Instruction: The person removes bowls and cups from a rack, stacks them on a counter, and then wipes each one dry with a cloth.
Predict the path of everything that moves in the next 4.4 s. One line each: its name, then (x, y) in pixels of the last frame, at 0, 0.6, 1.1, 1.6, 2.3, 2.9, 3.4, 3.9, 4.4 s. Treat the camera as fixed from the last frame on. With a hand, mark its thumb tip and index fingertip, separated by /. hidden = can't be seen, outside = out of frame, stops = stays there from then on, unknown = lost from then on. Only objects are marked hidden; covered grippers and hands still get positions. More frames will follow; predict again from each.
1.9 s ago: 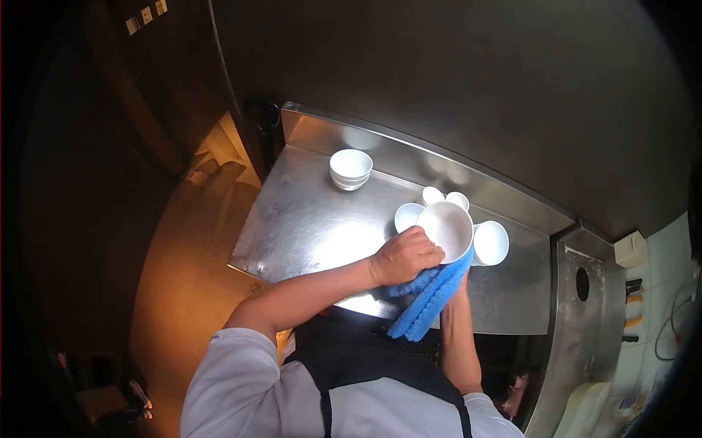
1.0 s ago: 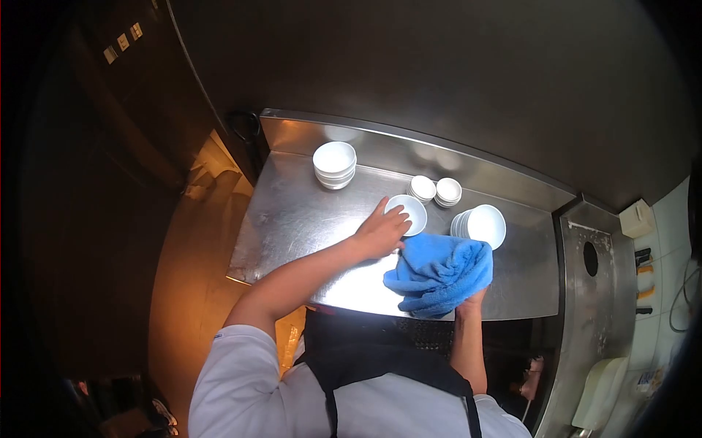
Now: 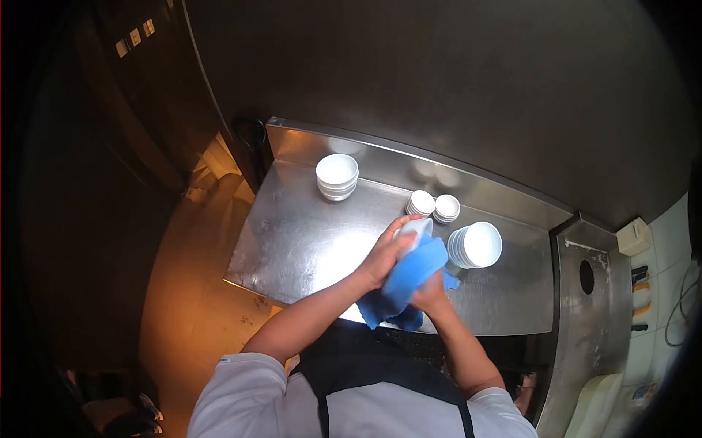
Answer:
blue cloth: (408, 280) (390, 282) (428, 268) (435, 267) (437, 266) (408, 269) (425, 262) (411, 270) (442, 282)
white bowl: (415, 234) (399, 242) (412, 245) (423, 235) (425, 223) (389, 233) (412, 224) (376, 178) (342, 169)
left hand: (418, 239)/(421, 219) (390, 218)/(408, 233) (392, 240)/(407, 238) (418, 266)/(425, 259) (402, 219)/(412, 208) (387, 210)/(399, 212) (410, 249)/(412, 245) (375, 210)/(382, 205) (362, 190)/(357, 181)
right hand: (402, 270)/(408, 254) (380, 280)/(381, 267) (443, 247)/(445, 237) (444, 228)/(438, 217) (447, 232)/(444, 219) (383, 269)/(387, 254) (412, 254)/(425, 238) (425, 241)/(422, 232) (463, 267)/(465, 254)

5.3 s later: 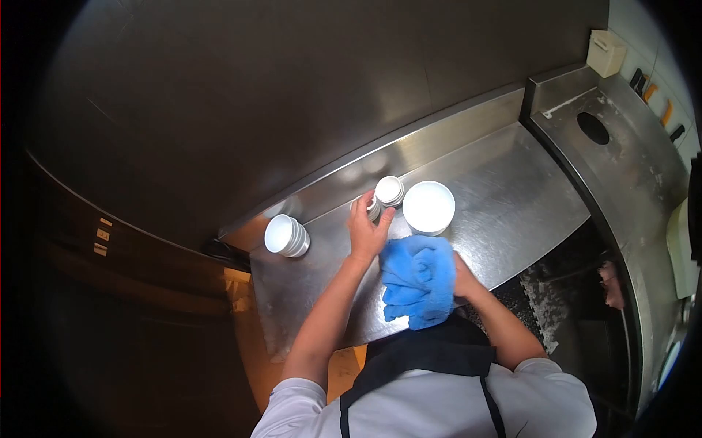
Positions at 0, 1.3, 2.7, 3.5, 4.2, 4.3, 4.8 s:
blue cloth: (418, 280) (455, 256) (389, 284) (393, 285) (395, 285) (397, 285) (404, 285)
white bowl: (429, 206) (375, 215) (356, 287) (353, 278) (349, 276) (346, 277) (357, 263)
left hand: (392, 209)/(373, 193) (373, 216)/(375, 209) (351, 268)/(358, 255) (338, 259)/(361, 258) (334, 256)/(356, 255) (332, 257)/(355, 257) (359, 283)/(361, 271)
right hand: (429, 267)/(424, 253) (454, 256)/(454, 237) (372, 311)/(360, 295) (359, 306)/(353, 294) (363, 302)/(353, 290) (363, 302)/(354, 291) (362, 282)/(364, 268)

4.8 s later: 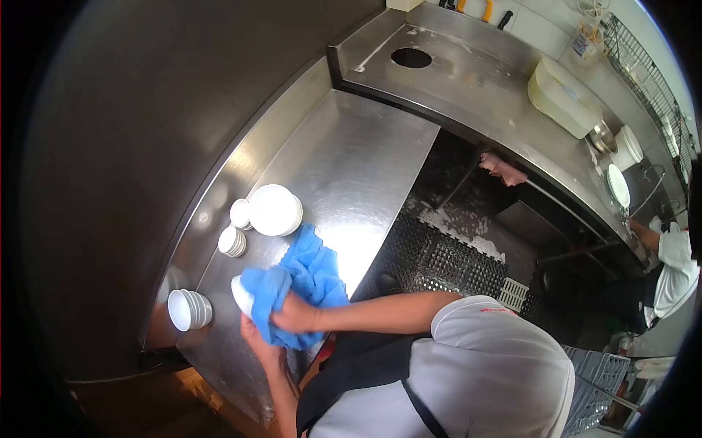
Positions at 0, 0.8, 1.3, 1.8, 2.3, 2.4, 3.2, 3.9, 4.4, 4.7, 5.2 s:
blue cloth: (296, 287) (292, 292) (371, 198) (346, 187) (314, 239) (314, 246) (286, 301) (279, 305) (283, 305) (296, 260) (280, 262)
white bowl: (247, 293) (235, 282) (209, 278) stops
white bowl: (273, 209) (273, 209) (273, 209) (275, 210) (261, 244) (260, 249) (240, 310) (244, 316) (238, 315) (245, 296) (249, 296)
left hand: (261, 311)/(257, 299) (257, 300)/(250, 293) (228, 281)/(223, 280) (284, 238)/(283, 227) (281, 252)/(283, 257) (281, 264)/(284, 271) (240, 308)/(230, 291) (229, 306)/(233, 288) (220, 312)/(231, 295) (234, 322)/(238, 301) (273, 317)/(273, 303)
right hand: (260, 308)/(254, 294) (267, 271)/(262, 280) (385, 140)/(379, 152) (348, 121)/(333, 143) (295, 262)/(287, 258) (291, 263)/(284, 262) (274, 338)/(259, 330) (273, 331)/(255, 322) (273, 309)/(259, 303) (276, 261)/(268, 260) (249, 262)/(241, 260)

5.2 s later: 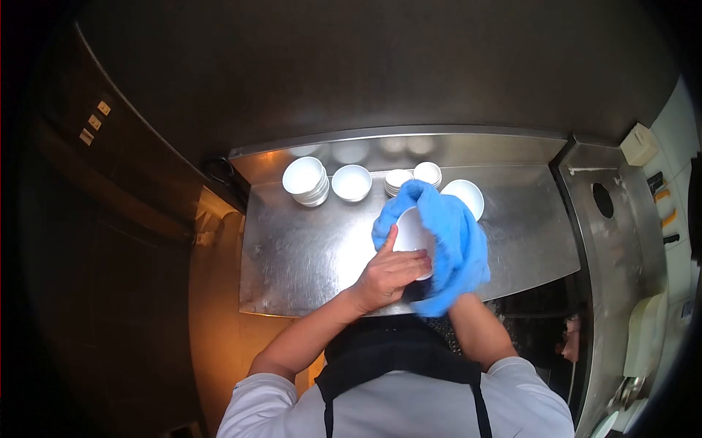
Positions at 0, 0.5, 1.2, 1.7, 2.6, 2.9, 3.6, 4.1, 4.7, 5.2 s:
blue cloth: (448, 243) (466, 259) (493, 265) (486, 266) (510, 272) (527, 255) (469, 272) (435, 271) (421, 271) (416, 275)
white bowl: (412, 241) (352, 176) stops
white bowl: (464, 199) (464, 199) (464, 199) (464, 199) (464, 199) (462, 202) (431, 247) (397, 242) (381, 254) (377, 243)
left hand: (406, 271)/(423, 264) (355, 199)/(357, 200) (355, 196)/(356, 196) (456, 259)/(454, 235) (465, 223)/(461, 212) (449, 222)/(452, 222) (414, 219)/(431, 223) (407, 243)/(405, 218) (384, 227)/(402, 227) (372, 221)/(389, 222)
right hand: (429, 218)/(420, 208) (455, 276)/(456, 243) (487, 249)/(496, 248) (465, 261)/(475, 252) (535, 256)/(528, 246) (538, 241)/(531, 232) (432, 268)/(435, 255) (388, 281)/(388, 271) (380, 273)/(383, 261) (380, 273)/(383, 258)

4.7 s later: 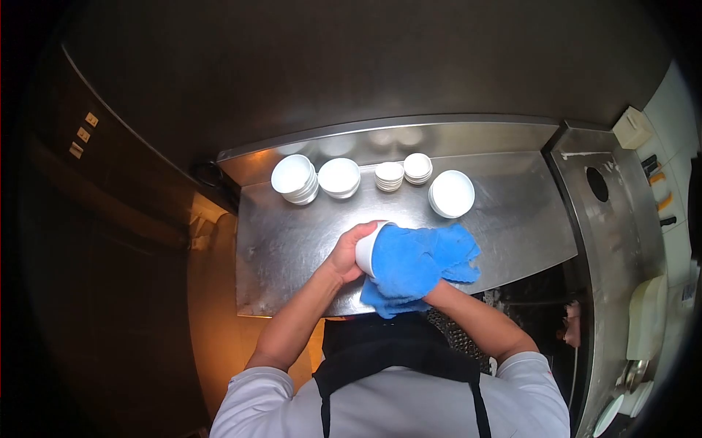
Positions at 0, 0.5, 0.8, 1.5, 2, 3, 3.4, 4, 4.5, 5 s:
blue cloth: (415, 265) (411, 269) (431, 244) (418, 264) (487, 264) (480, 257) (485, 259) (518, 247) (486, 250) (439, 258)
white bowl: (373, 250) (369, 239) (396, 236) (380, 185) (338, 172) stops
white bowl: (452, 193) (452, 193) (452, 193) (452, 193) (452, 193) (447, 193) (451, 192) (447, 189) (428, 210) (406, 232)
left hand: (375, 223)/(394, 221) (362, 216)/(380, 217) (368, 230)/(385, 224) (383, 220)/(384, 217) (357, 189)/(354, 181) (446, 213)/(450, 214) (446, 213)/(449, 210) (452, 210)/(452, 205) (469, 220)/(463, 218) (387, 205)/(403, 204)
right hand: (373, 269)/(376, 256) (374, 269)/(376, 254) (417, 233)/(418, 226) (419, 225)/(404, 235) (530, 235)/(511, 240) (491, 229)/(475, 239) (497, 227)/(484, 241) (552, 225)/(538, 231) (483, 241)/(470, 247) (407, 246)/(420, 245)

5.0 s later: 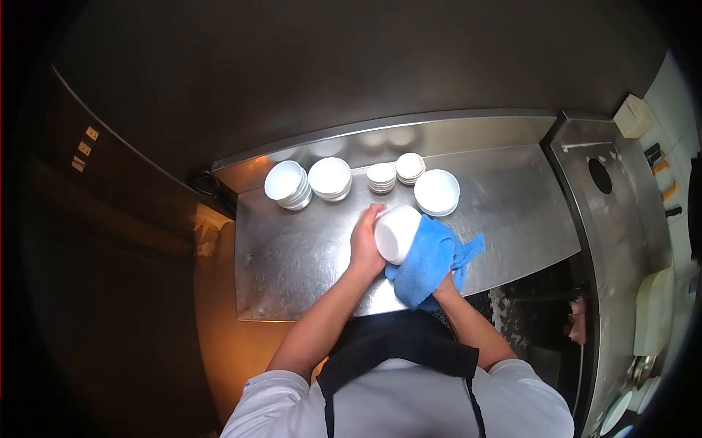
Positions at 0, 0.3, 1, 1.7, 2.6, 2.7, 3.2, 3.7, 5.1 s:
blue cloth: (430, 261) (427, 257) (424, 251) (418, 272) (513, 246) (522, 241) (491, 254) (489, 255) (466, 259)
white bowl: (398, 234) (388, 240) (397, 236) (403, 227) (328, 173) stops
white bowl: (437, 192) (437, 192) (437, 192) (437, 192) (437, 192) (436, 191) (431, 192) (431, 193) (429, 208)
left hand: (374, 209)/(392, 206) (392, 237)/(392, 214) (366, 236)/(384, 226) (392, 258)/(405, 252) (412, 208)/(412, 185) (432, 217)/(435, 201) (429, 217)/(432, 216) (432, 220)/(435, 216) (435, 233)/(441, 189)
right hand: (397, 249)/(411, 247) (376, 275)/(373, 263) (415, 225)/(414, 217) (417, 217)/(400, 217) (559, 215)/(544, 219) (564, 214)/(550, 221) (517, 231)/(508, 231) (516, 234)/(504, 229) (457, 237)/(455, 232)

